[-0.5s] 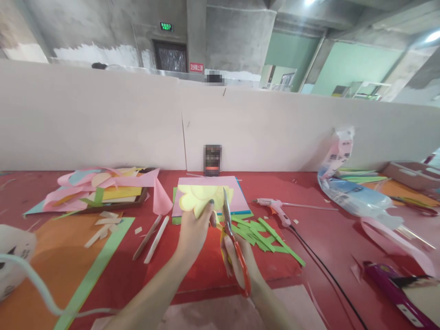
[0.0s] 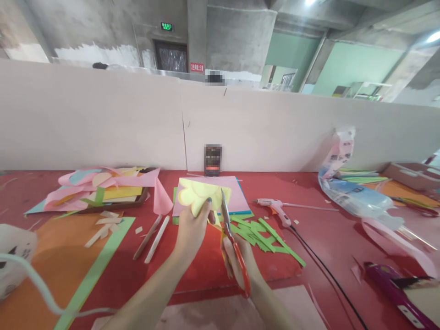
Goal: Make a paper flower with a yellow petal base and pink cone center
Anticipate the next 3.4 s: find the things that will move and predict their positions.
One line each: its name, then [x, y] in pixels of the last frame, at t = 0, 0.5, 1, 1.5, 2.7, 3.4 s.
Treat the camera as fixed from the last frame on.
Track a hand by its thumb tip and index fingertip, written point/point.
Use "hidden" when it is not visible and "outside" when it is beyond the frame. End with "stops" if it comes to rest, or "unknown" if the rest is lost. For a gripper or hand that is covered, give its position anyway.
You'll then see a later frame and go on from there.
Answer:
left hand: [210, 202]/[212, 221] [209, 201]/[211, 217] [208, 200]/[210, 216] [206, 200]/[208, 214] [211, 198]/[211, 210] [215, 203]/[214, 214]

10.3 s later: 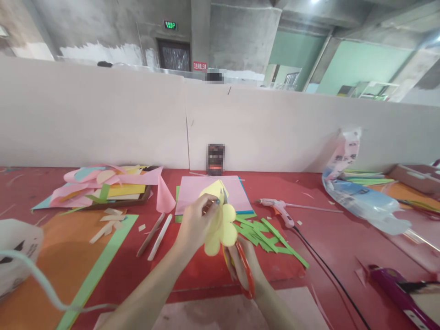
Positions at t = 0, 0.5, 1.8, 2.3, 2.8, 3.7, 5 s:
red and yellow scissors: [240, 254] [237, 248] hidden [226, 241] [254, 229] [257, 226] [257, 226]
yellow paper flower: [220, 227] [214, 227] [204, 221] [194, 221] [195, 224] [210, 235] [220, 214]
yellow paper sheet: [213, 191] [214, 190] [203, 189] [178, 223] stops
left hand: [216, 204]/[220, 204] [212, 203]/[217, 204] [206, 199]/[211, 203] [201, 200]/[206, 203] [200, 196]/[204, 199] [204, 215]/[205, 216] [206, 214]/[205, 223]

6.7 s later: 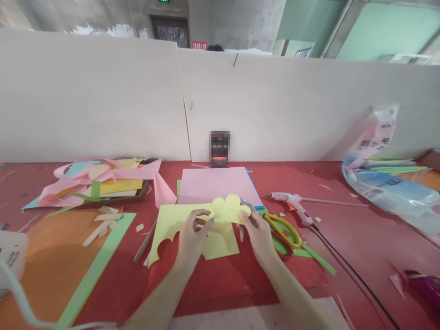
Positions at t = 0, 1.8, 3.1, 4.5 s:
yellow paper flower: [229, 210] [215, 211] [224, 218] [226, 220]
right hand: [242, 212]/[240, 218] [232, 222]/[232, 223] [235, 218]/[234, 226] [233, 219]/[231, 219]

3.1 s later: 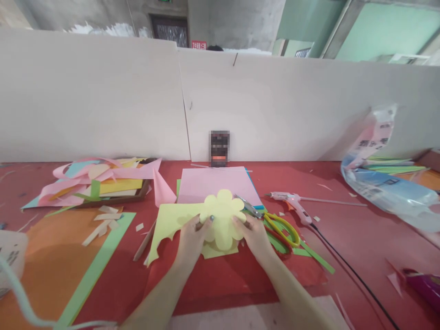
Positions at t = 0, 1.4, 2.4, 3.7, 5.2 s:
yellow paper flower: [223, 218] [226, 219] [221, 224] [225, 222] [230, 241]
left hand: [214, 217]/[215, 218] [220, 224]/[221, 220] [216, 219]/[212, 215] [212, 216]/[208, 233] [223, 228]/[228, 228]
right hand: [234, 217]/[234, 225] [233, 219]/[231, 219] [221, 236]/[222, 239] [242, 213]/[238, 227] [235, 222]/[229, 224]

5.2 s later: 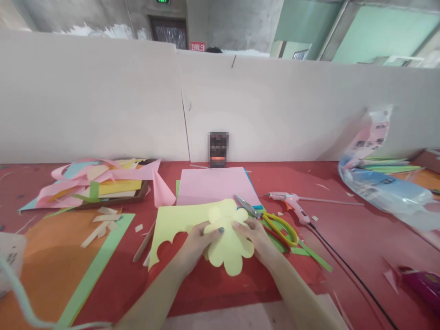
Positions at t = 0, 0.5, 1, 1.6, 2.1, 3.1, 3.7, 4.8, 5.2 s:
yellow paper flower: [229, 240] [230, 246] [228, 244] [231, 239] [231, 238] [223, 236] [221, 238] [220, 242] [223, 247]
pink paper cone: [162, 192] [162, 192] [162, 192] [162, 192] [162, 192] [162, 192] [162, 192] [181, 190] [223, 218]
left hand: [222, 227]/[227, 228] [224, 234]/[232, 231] [223, 231]/[232, 230] [217, 229]/[223, 231] [209, 224]/[207, 233] [207, 219]/[209, 223] [195, 213]/[195, 208] [188, 208]/[189, 192] [218, 227]/[224, 230]
right hand: [234, 222]/[228, 223] [232, 228]/[226, 231] [235, 233]/[227, 228] [246, 219]/[238, 221] [247, 218]/[238, 217] [256, 208]/[247, 213] [235, 220]/[233, 210] [233, 222]/[230, 215] [239, 215]/[234, 213]

